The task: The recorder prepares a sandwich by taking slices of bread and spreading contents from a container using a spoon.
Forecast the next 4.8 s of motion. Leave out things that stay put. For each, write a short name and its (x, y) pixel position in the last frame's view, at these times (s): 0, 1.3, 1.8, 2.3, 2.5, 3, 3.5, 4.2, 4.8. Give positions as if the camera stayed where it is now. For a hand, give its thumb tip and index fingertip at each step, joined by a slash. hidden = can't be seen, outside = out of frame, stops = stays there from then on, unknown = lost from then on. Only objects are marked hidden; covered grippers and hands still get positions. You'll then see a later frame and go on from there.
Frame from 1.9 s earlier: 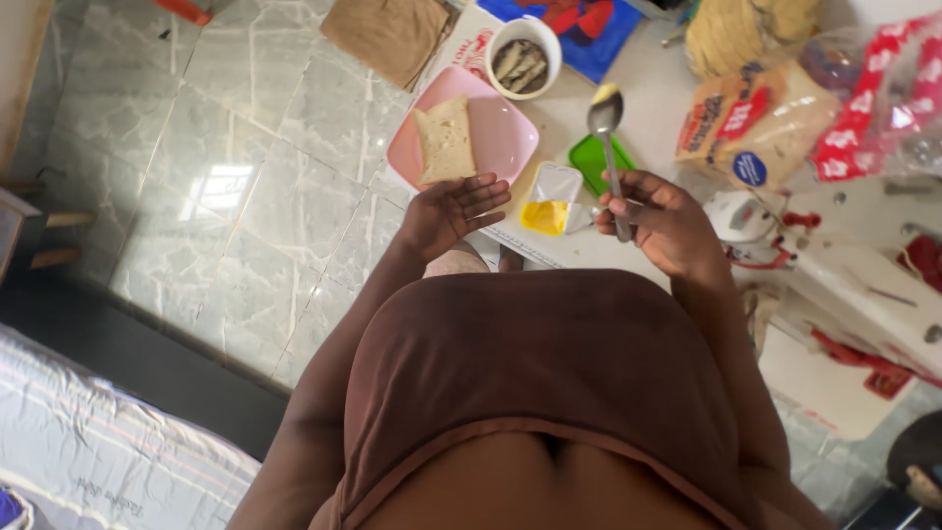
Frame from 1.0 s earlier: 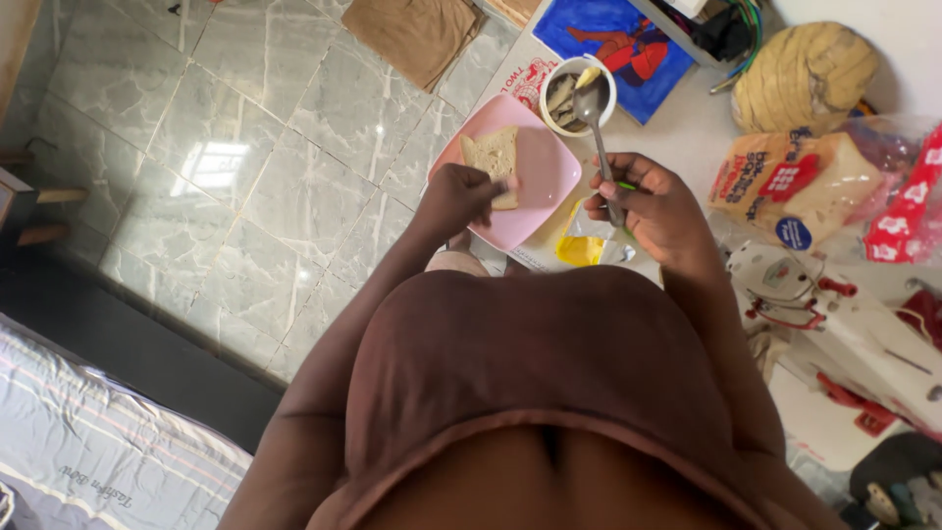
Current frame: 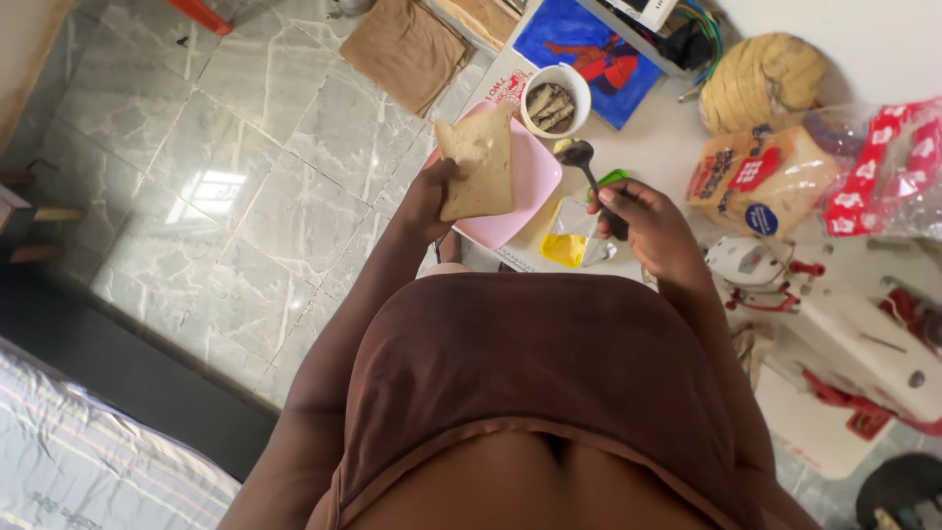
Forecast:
metal spoon: (592, 180) (612, 204) (586, 227) (596, 243) (601, 237) (564, 206) (574, 134) (567, 124) (542, 160)
slice of white bread: (477, 162) (475, 164) (497, 176) (493, 178) (489, 175) (508, 149) (475, 108) (465, 99) (477, 94)
left hand: (459, 170)/(476, 156) (461, 174)/(483, 156) (483, 188)/(502, 186) (476, 182)/(497, 179) (474, 179)/(494, 177) (491, 154)/(529, 139) (454, 128)/(482, 101) (441, 117)/(468, 83) (450, 112)/(477, 86)
right hand: (610, 194)/(601, 200) (623, 211)/(618, 204) (590, 248)/(591, 232) (608, 258)/(602, 253) (622, 255)/(618, 253) (568, 222)/(567, 211) (613, 141)/(600, 125) (593, 125)/(586, 115) (569, 158)/(564, 151)

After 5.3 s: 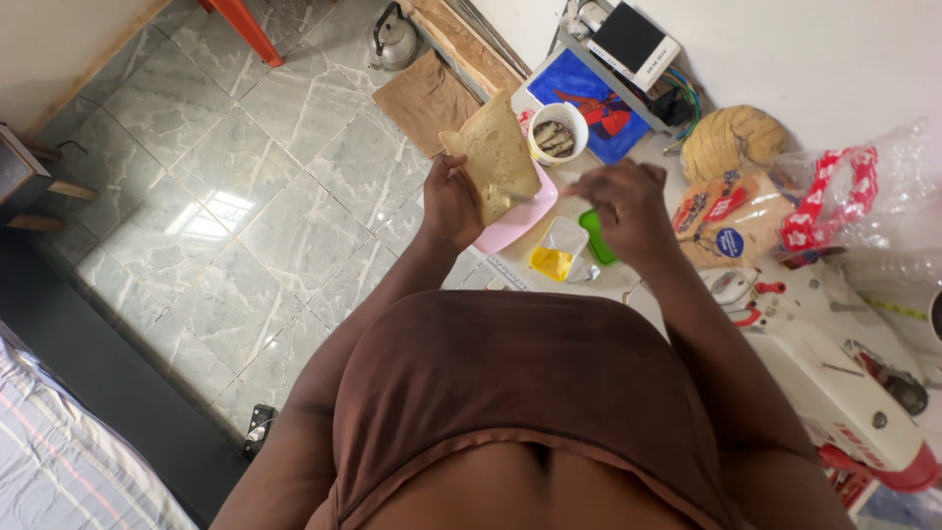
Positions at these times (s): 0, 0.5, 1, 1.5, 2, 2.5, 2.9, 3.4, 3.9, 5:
metal spoon: (542, 199) (550, 159) (535, 154) (516, 161) (537, 186) (560, 156) (566, 159) (630, 225) (590, 280) (615, 238)
slice of white bread: (493, 158) (513, 181) (510, 186) (508, 185) (510, 184) (508, 179) (511, 181) (509, 186) (524, 202) (540, 211)
left hand: (461, 157)/(496, 135) (469, 146)/(516, 128) (473, 147)/(511, 129) (462, 145)/(503, 129) (468, 150)/(504, 134) (462, 150)/(507, 142) (463, 153)/(507, 143) (464, 163)/(508, 161) (484, 172)/(528, 179) (504, 169)/(553, 182)
right hand: (597, 200)/(563, 200) (600, 161)/(567, 160) (583, 158)/(551, 157) (548, 164)/(532, 157) (572, 183)/(549, 179) (606, 172)/(576, 163) (611, 178)/(579, 174) (636, 247)/(639, 238) (590, 309)/(591, 286) (631, 265)/(628, 248)

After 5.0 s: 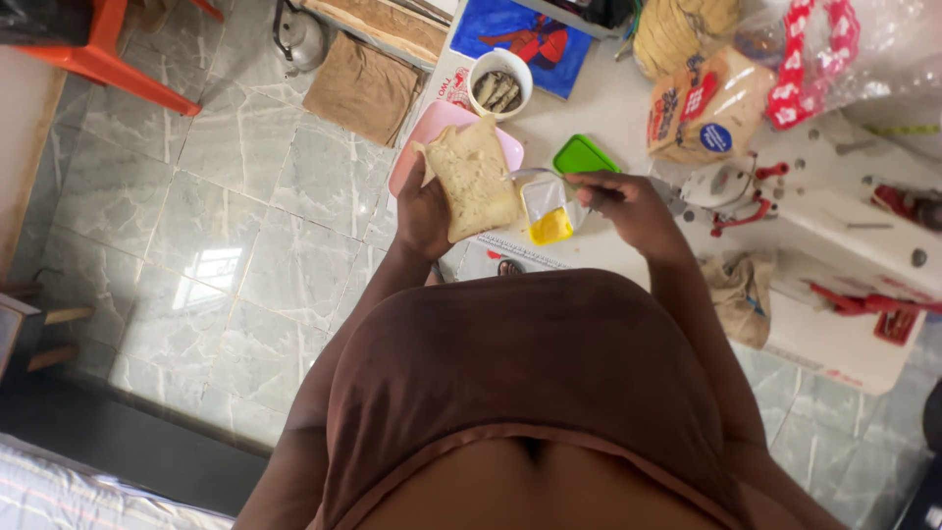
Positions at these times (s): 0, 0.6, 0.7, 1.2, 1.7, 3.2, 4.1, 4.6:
metal spoon: (556, 175) (542, 122) (512, 127) (489, 124) (487, 170) (479, 107) (461, 131) (486, 103)
slice of white bread: (473, 180) (447, 161) (439, 152) (423, 148) (416, 143) (446, 147) (472, 161) (466, 166)
left hand: (417, 154)/(473, 145) (385, 157)/(443, 137) (376, 155)/(426, 127) (360, 159)/(412, 125) (358, 150)/(398, 116) (384, 129)/(434, 109) (412, 128)/(456, 112) (416, 130)/(464, 121)
right hand: (582, 196)/(573, 179) (564, 136)/(554, 125) (540, 138)/(532, 128) (526, 115)/(497, 117) (521, 156)/(507, 161) (505, 111)/(493, 111) (498, 142)/(472, 121) (520, 109)/(496, 102)

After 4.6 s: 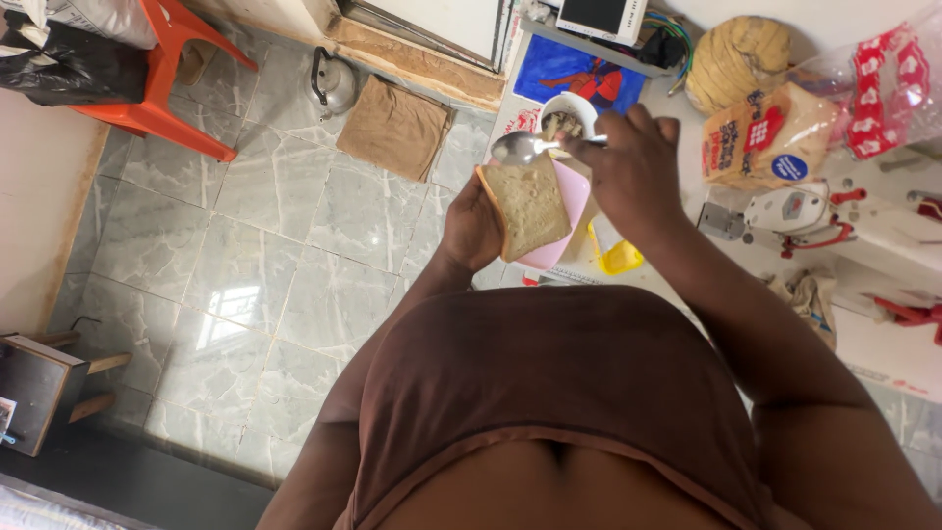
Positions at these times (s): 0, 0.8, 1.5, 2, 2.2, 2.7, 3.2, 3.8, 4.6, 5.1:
metal spoon: (551, 144) (544, 142) (573, 127) (587, 167) (556, 207) (559, 222) (550, 143) (520, 119) (516, 189) (567, 193)
slice of white bread: (524, 202) (534, 208) (522, 194) (518, 175) (513, 169) (500, 164) (473, 167) (423, 181) (436, 211) (476, 214)
slice of white bread: hidden hidden hidden hidden hidden hidden hidden hidden (503, 201) (541, 215)
left hand: (477, 169)/(522, 159) (492, 170)/(539, 162) (469, 160)/(529, 155) (443, 160)/(515, 142) (447, 160)/(506, 139) (417, 168)/(485, 128) (393, 178)/(479, 133) (369, 199)/(441, 151) (391, 211)/(437, 207) (450, 196)/(478, 208)
right hand: (584, 149)/(561, 142) (585, 131)/(557, 143) (615, 124)/(589, 127) (631, 173)/(606, 168) (604, 205)/(577, 207) (604, 211)/(578, 215) (591, 125)/(567, 139) (562, 108)/(537, 121) (506, 217)/(530, 187) (545, 226)/(567, 217)

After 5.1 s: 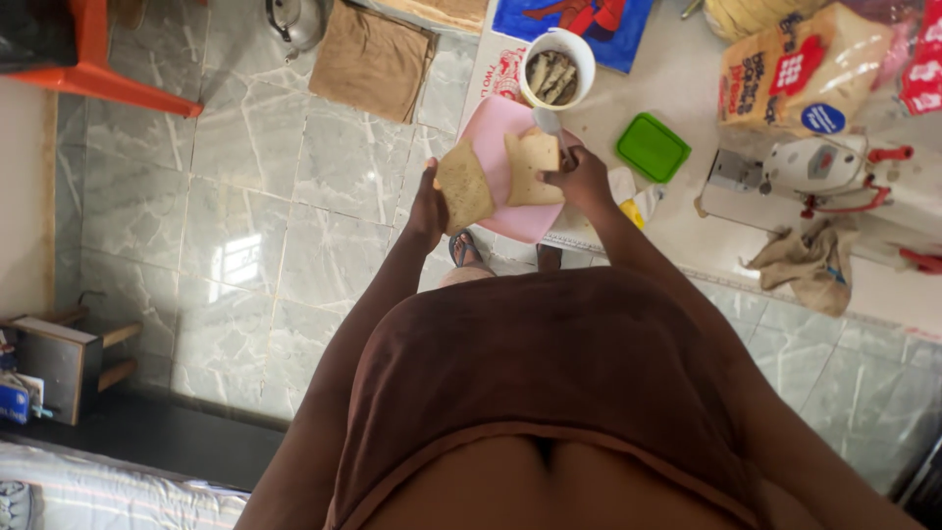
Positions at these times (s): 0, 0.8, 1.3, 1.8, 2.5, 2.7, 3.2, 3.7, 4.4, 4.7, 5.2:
metal spoon: (558, 138) (578, 145) (599, 115) (632, 159) (616, 182) (611, 180) (633, 162) (620, 174) (628, 149) (624, 134) (593, 153)
slice of white bread: (464, 187) (569, 150) (604, 118) stops
slice of white bread: (533, 166) (553, 146) (529, 155) (517, 168) (506, 176) (509, 174) (512, 171) (510, 166) (511, 166) (515, 164) (525, 149)
left hand: (431, 162)/(463, 169) (498, 187)/(478, 167) (529, 177)/(520, 160) (519, 176)/(513, 164) (509, 187)/(498, 172) (508, 185)/(503, 175) (510, 179)/(511, 171) (510, 176)/(509, 168) (509, 175)/(507, 163) (499, 171)/(505, 152) (525, 169)/(535, 138)
right hand: (538, 179)/(560, 165) (564, 163)/(579, 153) (559, 168)/(566, 155) (654, 170)/(655, 162) (638, 229)/(624, 202) (634, 221)/(620, 197) (648, 167)/(640, 162) (647, 206)/(624, 187) (648, 136)/(638, 144) (671, 139)/(647, 128) (631, 165)/(621, 150)

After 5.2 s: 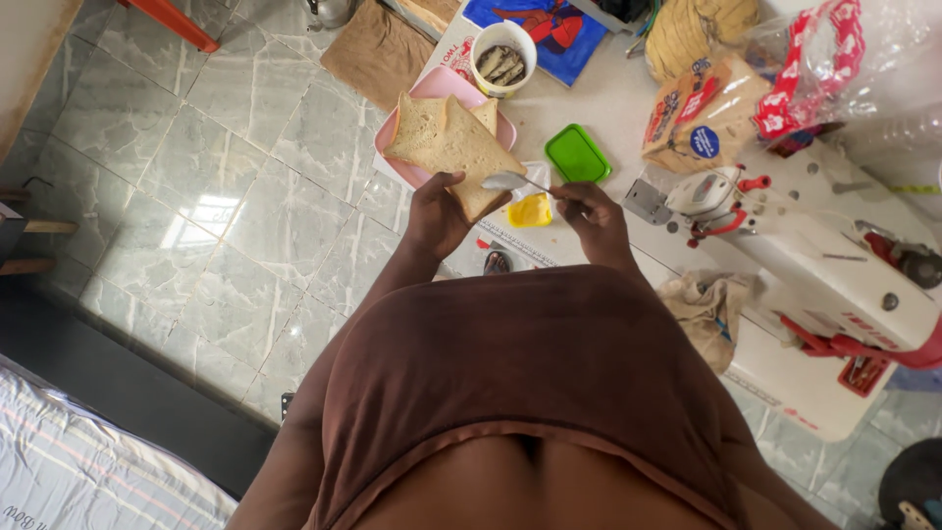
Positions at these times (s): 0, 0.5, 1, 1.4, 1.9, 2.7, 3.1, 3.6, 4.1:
metal spoon: (530, 184) (544, 195) (570, 201) (553, 213) (575, 204) (551, 164) (501, 92) (470, 129) (487, 131)
slice of white bread: (465, 158) (482, 165) (451, 150) (452, 154) (450, 156) (418, 130) (392, 90) (408, 63) (429, 85)
left hand: (457, 174)/(480, 152) (458, 174)/(484, 150) (438, 162)/(466, 142) (440, 165)/(465, 146) (438, 167)/(456, 150) (399, 142)/(422, 108) (383, 112)/(417, 88) (391, 76)/(430, 65) (338, 50)/(451, 56)
right hand: (560, 207)/(556, 190) (558, 203)/(554, 199) (594, 223)/(586, 210) (566, 239)/(557, 217) (608, 215)/(600, 212) (567, 180)/(570, 164) (542, 92)/(531, 83) (520, 122)/(502, 116) (550, 131)/(527, 124)

